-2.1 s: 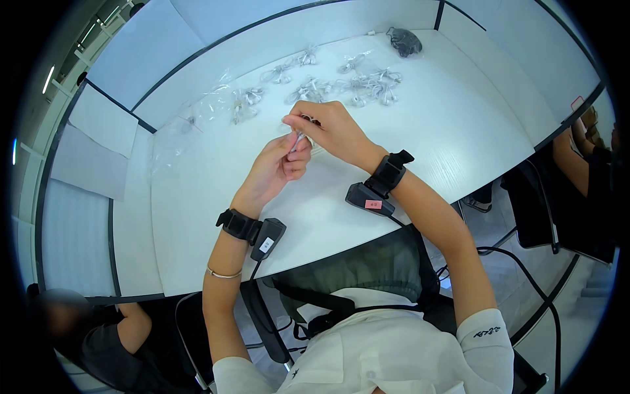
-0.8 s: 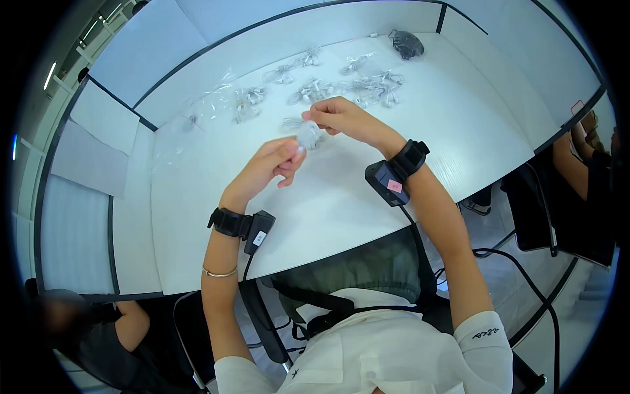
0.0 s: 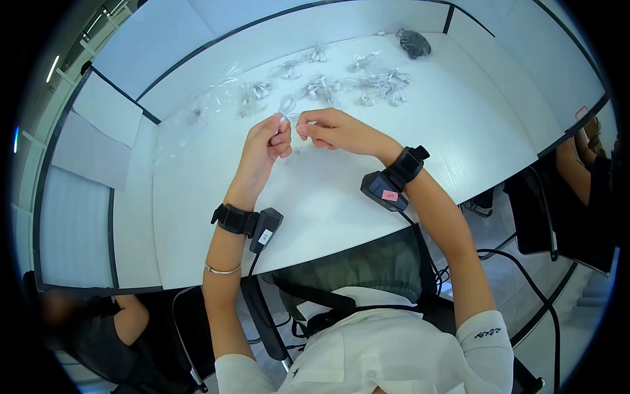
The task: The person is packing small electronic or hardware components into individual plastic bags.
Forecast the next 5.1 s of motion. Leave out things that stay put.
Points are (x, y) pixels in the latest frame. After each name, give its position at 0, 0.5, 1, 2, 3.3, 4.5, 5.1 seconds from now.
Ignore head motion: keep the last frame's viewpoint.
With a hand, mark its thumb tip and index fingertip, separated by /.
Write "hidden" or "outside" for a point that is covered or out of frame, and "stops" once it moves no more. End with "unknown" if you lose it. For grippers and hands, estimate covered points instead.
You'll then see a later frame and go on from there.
white wired earphones bundle: (282, 121) (310, 163) (293, 136) (309, 177) (285, 115) (285, 139) (284, 129)
left hand: (278, 113)/(280, 133) (309, 158)/(293, 174) (293, 131)/(292, 149) (310, 183)/(303, 195) (279, 112)/(292, 123) (291, 138)/(287, 143) (278, 118)/(279, 127)
right hand: (304, 129)/(308, 140) (308, 143)/(318, 149) (300, 135)/(308, 137) (316, 170)/(318, 169) (301, 123)/(308, 128) (303, 138)/(306, 144) (302, 131)/(311, 147)

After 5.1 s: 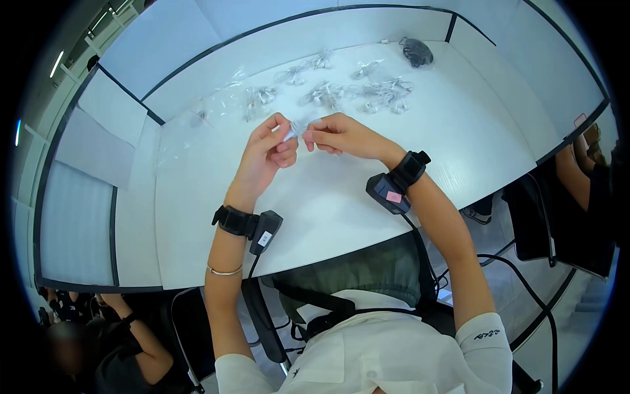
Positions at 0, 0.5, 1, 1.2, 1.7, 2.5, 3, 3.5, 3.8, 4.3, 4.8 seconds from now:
white wired earphones bundle: (289, 134) (292, 142) (291, 138) (294, 136) (292, 134) (295, 123) (293, 129) (284, 127) (282, 127) (273, 122) (270, 121)
left hand: (284, 122)/(284, 132) (299, 145)/(291, 147) (291, 126)/(290, 133) (289, 126)/(290, 133) (298, 131)/(294, 133) (287, 121)/(288, 126) (293, 130)/(302, 119) (279, 116)/(291, 130) (274, 116)/(287, 132) (284, 119)/(284, 121) (279, 114)/(275, 122)
right hand: (307, 136)/(315, 152) (307, 140)/(314, 148) (304, 136)/(306, 135) (306, 135)/(308, 134) (311, 129)/(314, 133) (306, 122)/(304, 128) (304, 133)/(305, 134) (303, 134)/(300, 129) (304, 142)/(301, 137) (304, 127)/(298, 129) (303, 128)/(295, 134)

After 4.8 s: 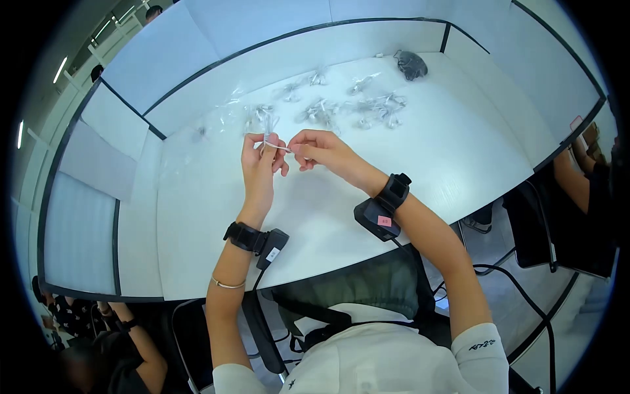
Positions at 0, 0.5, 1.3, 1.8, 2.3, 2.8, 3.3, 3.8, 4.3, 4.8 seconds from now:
white wired earphones bundle: (266, 140) (298, 154) (292, 152) (296, 150) stops
left hand: (273, 133)/(270, 140) (304, 163)/(296, 150) (296, 158)/(289, 149) (296, 155)/(293, 150) (299, 153)/(294, 149) (301, 151)/(295, 146) (291, 148)/(293, 142) stops
right hand: (296, 147)/(289, 152) (305, 150)/(300, 149) (305, 148)/(294, 141) (302, 152)/(296, 141) (301, 151)/(298, 136) (308, 142)/(300, 129) (298, 147)/(299, 137) (302, 146)/(295, 136) (297, 147)/(303, 138) (296, 152)/(301, 142)

